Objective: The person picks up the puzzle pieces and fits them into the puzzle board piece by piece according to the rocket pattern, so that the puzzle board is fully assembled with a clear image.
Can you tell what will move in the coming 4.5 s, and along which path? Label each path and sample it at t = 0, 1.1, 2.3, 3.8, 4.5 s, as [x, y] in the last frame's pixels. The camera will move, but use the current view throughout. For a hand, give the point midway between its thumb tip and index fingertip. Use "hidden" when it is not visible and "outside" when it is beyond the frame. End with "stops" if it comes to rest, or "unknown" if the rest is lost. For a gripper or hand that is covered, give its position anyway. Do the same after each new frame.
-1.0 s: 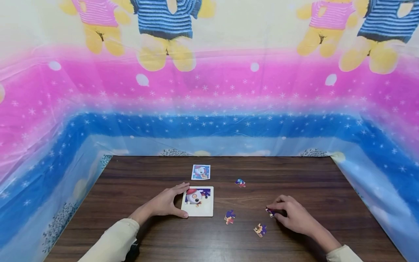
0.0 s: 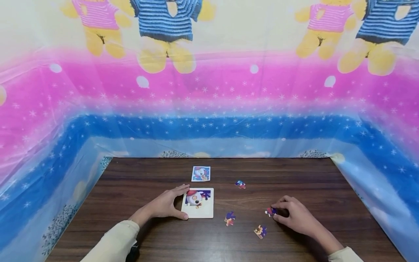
purple puzzle piece with red and white patch: [270, 212] [246, 197] [207, 199] stops
right hand: [265, 208] [242, 196] [204, 197] [202, 198] [213, 194]

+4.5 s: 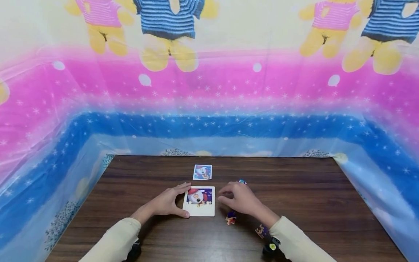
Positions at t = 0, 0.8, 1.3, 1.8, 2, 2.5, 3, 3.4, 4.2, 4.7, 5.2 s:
purple and orange puzzle piece: [231, 218] [231, 217] [232, 216] [232, 214] [233, 213] [233, 213] [229, 210] [213, 207] [198, 207] stops
right hand: [214, 193] [226, 211] [227, 210] [227, 209] [228, 207] [231, 211] [227, 207] [212, 205] [197, 204] stops

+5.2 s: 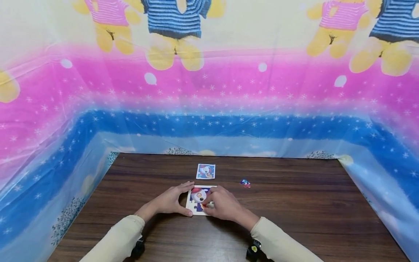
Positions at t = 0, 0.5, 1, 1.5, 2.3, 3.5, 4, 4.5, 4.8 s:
yellow and purple puzzle piece: [265, 233] [265, 233] [265, 233] [265, 233] [265, 230] [255, 220] [231, 209] [214, 207] [210, 207]
right hand: [200, 204] [200, 204] [214, 199] [244, 202] [254, 226] [251, 218] [228, 206] [212, 203] [210, 203]

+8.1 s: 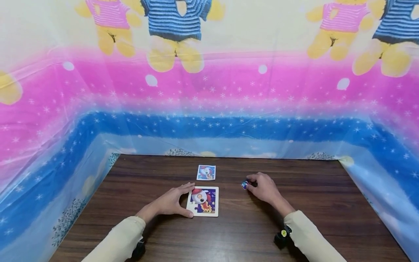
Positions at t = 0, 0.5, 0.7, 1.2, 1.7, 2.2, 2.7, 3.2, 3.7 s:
blue and red puzzle piece: [245, 185] [245, 185] [245, 186] [244, 186] [234, 187] [215, 192] [201, 200] [196, 207] hidden
right hand: [241, 179] [239, 182] [240, 184] [240, 184] [231, 185] [212, 190] [199, 198] [194, 202] unknown

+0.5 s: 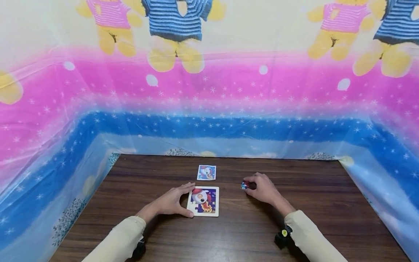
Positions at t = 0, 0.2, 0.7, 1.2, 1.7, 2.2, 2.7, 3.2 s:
blue and red puzzle piece: [245, 186] [245, 186] [244, 186] [235, 187] [215, 192] [202, 200] [197, 207] hidden
right hand: [239, 182] [241, 184] [240, 184] [231, 185] [213, 190] [199, 198] [195, 202] unknown

